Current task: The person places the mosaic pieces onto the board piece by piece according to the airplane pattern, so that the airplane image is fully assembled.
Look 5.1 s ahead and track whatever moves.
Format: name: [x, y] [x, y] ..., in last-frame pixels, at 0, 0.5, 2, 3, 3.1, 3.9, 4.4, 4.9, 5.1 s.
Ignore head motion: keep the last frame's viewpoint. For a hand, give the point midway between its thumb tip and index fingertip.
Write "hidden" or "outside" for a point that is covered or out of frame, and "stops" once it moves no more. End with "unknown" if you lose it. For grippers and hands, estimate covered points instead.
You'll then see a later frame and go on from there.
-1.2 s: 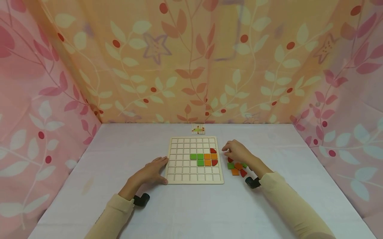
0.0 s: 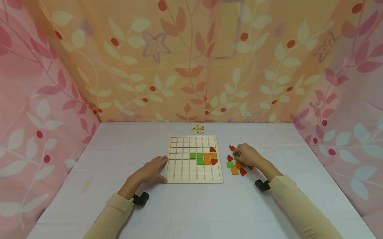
green square mosaic tile: [237, 155] [239, 156] [227, 152] [203, 154] [201, 154] [193, 160] stops
right hand: [234, 158] [237, 157] [224, 154] [200, 157] [198, 158] [190, 164] stops

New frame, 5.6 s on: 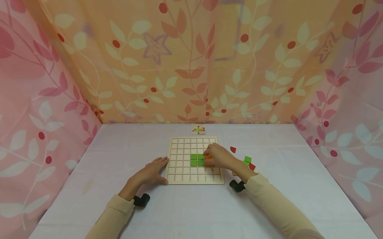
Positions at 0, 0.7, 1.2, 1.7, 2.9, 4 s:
green square mosaic tile: [232, 165] [232, 165] [232, 165] [232, 166] [228, 161] [209, 152]
right hand: [203, 160] [219, 164] [227, 168] [231, 170] [226, 164] [206, 156]

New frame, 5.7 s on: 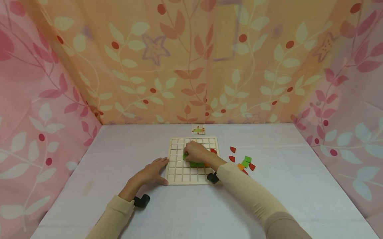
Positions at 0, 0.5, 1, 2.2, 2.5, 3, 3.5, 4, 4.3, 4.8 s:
right hand: [185, 160] [186, 160] [187, 158] [228, 157] [237, 157] [249, 160] [252, 162] stops

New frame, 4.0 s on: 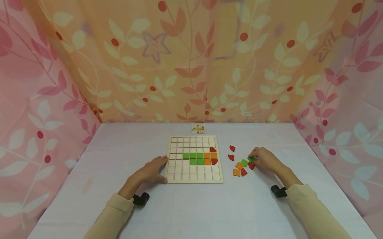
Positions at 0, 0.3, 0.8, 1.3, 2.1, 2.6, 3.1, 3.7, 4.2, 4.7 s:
green square mosaic tile: [251, 159] [251, 160] [251, 159] [251, 159] [241, 154] [229, 151] [214, 148] [198, 151] [190, 156] [187, 160]
right hand: [251, 161] [251, 162] [251, 162] [251, 161] [240, 156] [228, 152] [212, 150] [196, 154] [187, 159] [184, 163]

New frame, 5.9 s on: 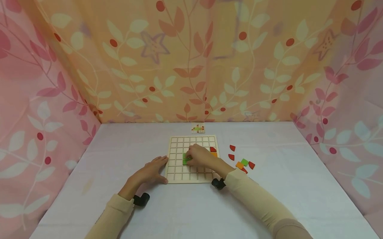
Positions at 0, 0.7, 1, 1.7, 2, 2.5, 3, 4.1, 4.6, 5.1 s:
green square mosaic tile: [244, 162] [244, 162] [244, 162] [244, 162] [243, 162] [245, 163] [244, 163] [242, 161] [233, 157] [220, 155]
right hand: [186, 163] [202, 160] [213, 158] [233, 161] [240, 164] [244, 165] [244, 165] [241, 163] [232, 160] [219, 157]

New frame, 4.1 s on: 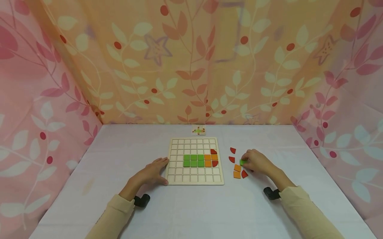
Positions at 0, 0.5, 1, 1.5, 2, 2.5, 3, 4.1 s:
green square mosaic tile: [243, 163] [233, 159] [221, 156] [207, 155] [195, 156] [185, 159] [180, 161] [179, 162]
right hand: [242, 165] [232, 162] [219, 158] [205, 158] [193, 159] [183, 161] [178, 163] [177, 165]

